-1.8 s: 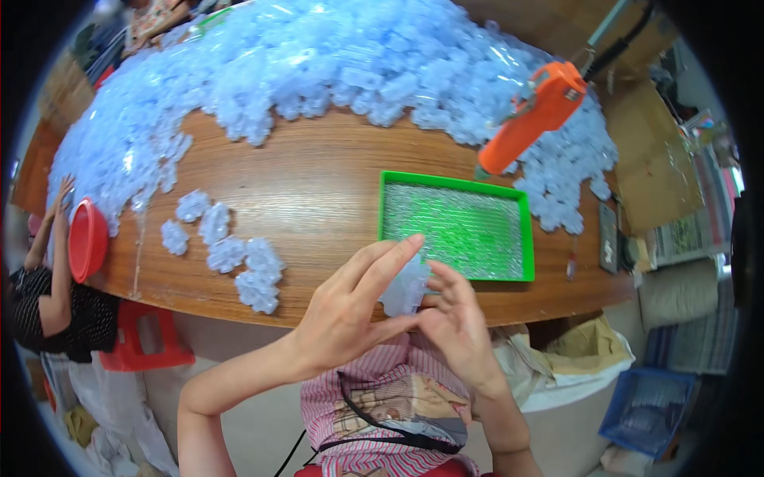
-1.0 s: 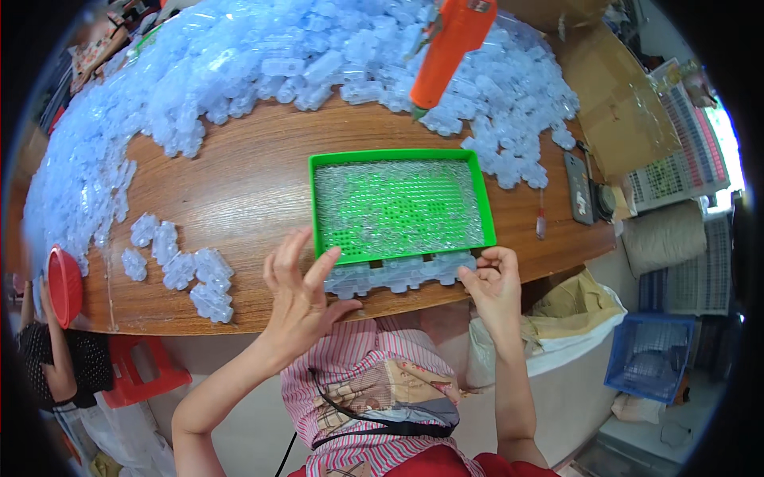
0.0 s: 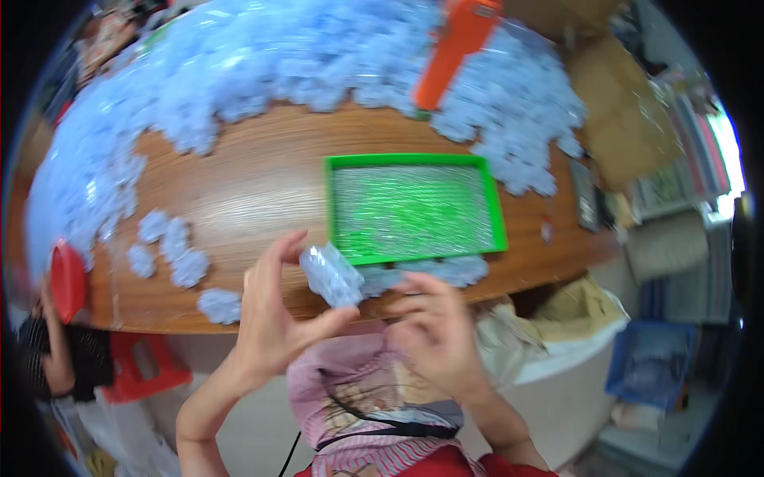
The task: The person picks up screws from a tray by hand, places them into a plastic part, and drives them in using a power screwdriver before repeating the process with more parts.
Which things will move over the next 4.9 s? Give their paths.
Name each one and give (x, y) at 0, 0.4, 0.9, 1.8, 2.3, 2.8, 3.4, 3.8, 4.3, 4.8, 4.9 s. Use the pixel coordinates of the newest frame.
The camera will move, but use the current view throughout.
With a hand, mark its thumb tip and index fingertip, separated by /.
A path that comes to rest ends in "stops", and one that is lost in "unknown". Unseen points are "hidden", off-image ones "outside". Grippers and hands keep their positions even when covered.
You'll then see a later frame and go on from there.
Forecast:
translucent blue plastic part: (332, 275) (518, 275) (516, 263) (507, 264) stops
translucent blue plastic part: (221, 305) (221, 305) (229, 306) (315, 279) stops
handful of small silver screws: hidden hidden hidden hidden hidden hidden hidden (397, 204) (398, 228) (410, 240) (415, 241)
left hand: (348, 311)/(304, 233) (295, 332)/(285, 265) (242, 328)/(228, 282) (326, 305)/(310, 235) (272, 385)/(261, 330) unknown
right hand: (399, 324)/(414, 278) (519, 274)/(526, 260) (517, 262)/(526, 250) (523, 264)/(535, 246) (424, 226)/(423, 191) (370, 224)/(373, 221) (353, 222)/(348, 209) (390, 206)/(389, 208) (413, 219)/(403, 211) (450, 232)/(447, 217) (448, 239)/(448, 224)

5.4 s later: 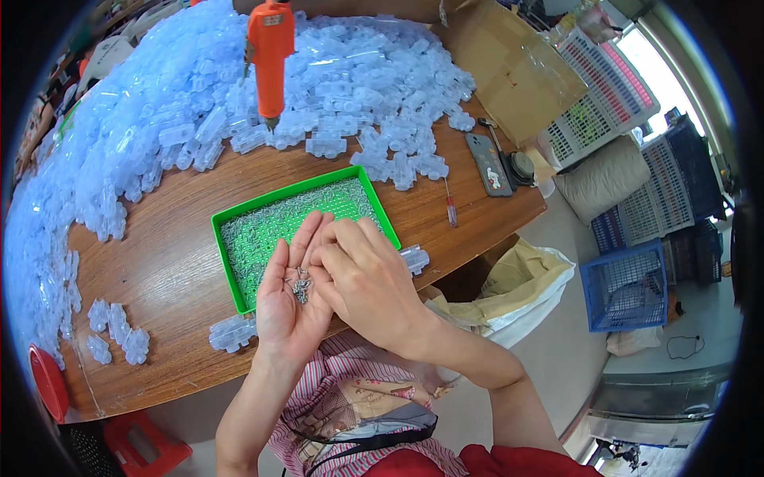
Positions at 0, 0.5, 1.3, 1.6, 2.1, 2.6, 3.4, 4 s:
handful of small silver screws: (300, 289) (334, 325) (378, 327) (379, 325) (375, 328) (408, 310) (392, 341) (383, 335)
left hand: (277, 241)/(315, 214) (320, 273)/(357, 256) (370, 284)/(402, 274) (368, 283)/(398, 273) (363, 283)/(400, 274) (385, 273)/(423, 255) (385, 299)/(416, 291) (374, 296)/(400, 282)
right hand: (321, 271)/(326, 262) (422, 254)/(423, 251) (432, 259)/(432, 256) (434, 262)/(435, 255) (393, 315)/(390, 304) (400, 305)/(399, 297) (431, 274)/(433, 270) (417, 278)/(422, 272)

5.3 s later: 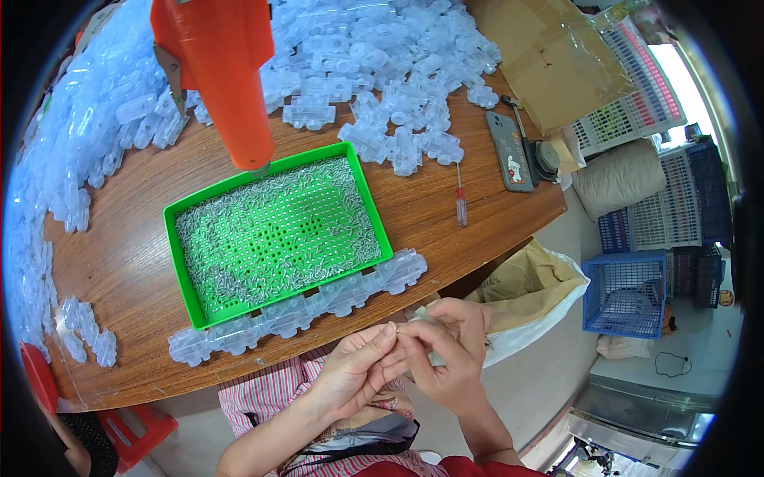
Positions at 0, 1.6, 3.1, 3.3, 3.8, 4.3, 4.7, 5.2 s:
left hand: (384, 327)/(409, 326) (337, 307)/(398, 309) (368, 325)/(392, 327) (364, 322)/(387, 326) (337, 313)/(373, 316) (335, 308)/(369, 312) (316, 299)/(384, 296) (322, 307)/(384, 297)
right hand: (406, 336)/(410, 327) (412, 305)/(412, 291) (398, 335)/(392, 323) (391, 331)/(388, 322) (382, 290)/(386, 284) (385, 289)/(390, 280) (378, 344)/(367, 337) (367, 357)/(359, 341)

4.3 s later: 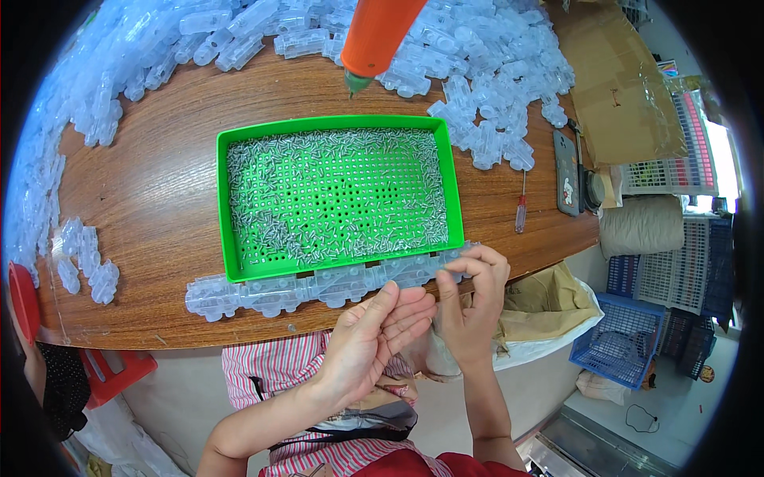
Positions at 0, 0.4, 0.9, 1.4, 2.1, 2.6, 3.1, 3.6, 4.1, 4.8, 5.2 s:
handful of small silver screws: hidden (387, 337) (392, 345) (360, 353) (357, 348) (377, 353) (382, 347) (358, 353) (336, 348) (350, 357) (350, 360)
left hand: (388, 284)/(418, 294) (373, 271)/(442, 282) (380, 281)/(439, 282) (370, 308)/(407, 313) (363, 298)/(409, 302) (361, 289)/(430, 297) (370, 284)/(431, 286) (371, 310)/(407, 312) (340, 306)/(381, 301) (336, 294)/(405, 288) (343, 302)/(399, 297)
right hand: (440, 275)/(448, 267) (426, 330)/(422, 322) (410, 341)/(411, 324) (428, 295)/(431, 287) (431, 290)/(435, 289) (399, 349)/(396, 332) (395, 339)/(401, 328) (416, 289)/(419, 284) (403, 284)/(400, 273) (384, 353)/(379, 341) (382, 350)/(380, 339)

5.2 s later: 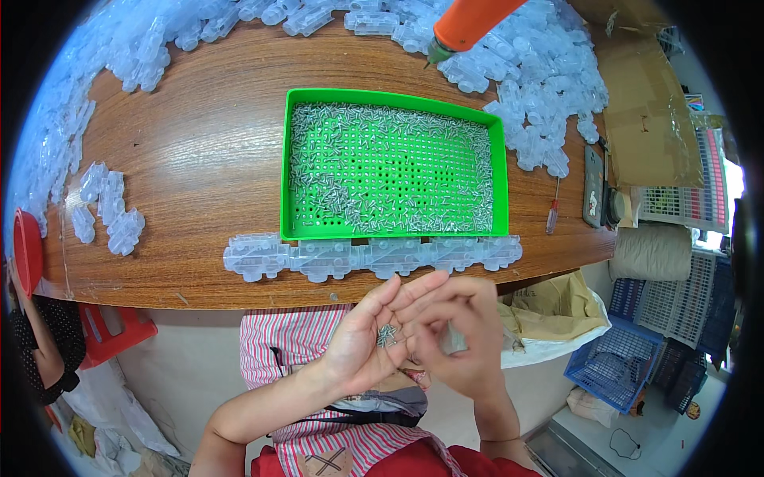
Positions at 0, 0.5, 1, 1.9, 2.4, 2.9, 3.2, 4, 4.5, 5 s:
handful of small silver screws: (387, 335) (342, 331) (363, 330) (369, 347) hidden hidden hidden (347, 332) (361, 339) (362, 338)
left hand: (389, 276)/(440, 277) (335, 274)/(388, 272) (340, 256)/(415, 260) (371, 291)/(424, 295) (370, 298)/(396, 292) (390, 299)/(407, 304) (378, 292)/(402, 299) (335, 265)/(401, 278) (343, 264)/(422, 275) (358, 270)/(424, 278)
right hand: (421, 327)/(424, 315) (428, 268)/(433, 259) (414, 329)/(410, 316) (431, 306)/(434, 291) (407, 302)/(411, 286) (412, 317)/(416, 298) (417, 289)/(422, 276) (419, 311)/(423, 301) (379, 340)/(378, 329) (399, 328)/(404, 323)

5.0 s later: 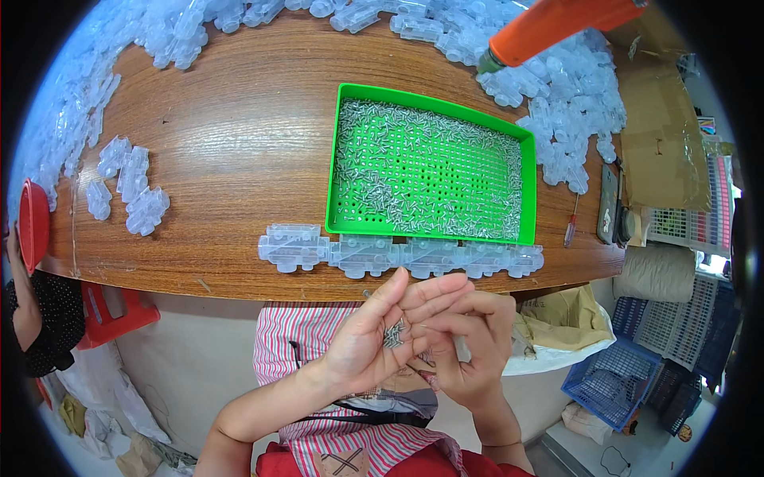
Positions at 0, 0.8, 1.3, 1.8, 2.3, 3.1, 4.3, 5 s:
handful of small silver screws: (393, 335) hidden hidden hidden hidden (380, 339) (340, 338) (359, 340)
left hand: (395, 267)/(454, 280) (407, 303)/(423, 306) (416, 303)/(432, 310) (382, 276)/(409, 296) (369, 274)/(409, 293) (370, 267)/(441, 283) (336, 275)/(396, 279) (347, 264)/(424, 275)
right hand: (430, 326)/(436, 321) (432, 336)/(439, 302) (439, 321)/(446, 304) (422, 265)/(427, 259) (432, 267)/(433, 255) (401, 331)/(400, 318) (423, 282)/(421, 268) (382, 341)/(375, 331)

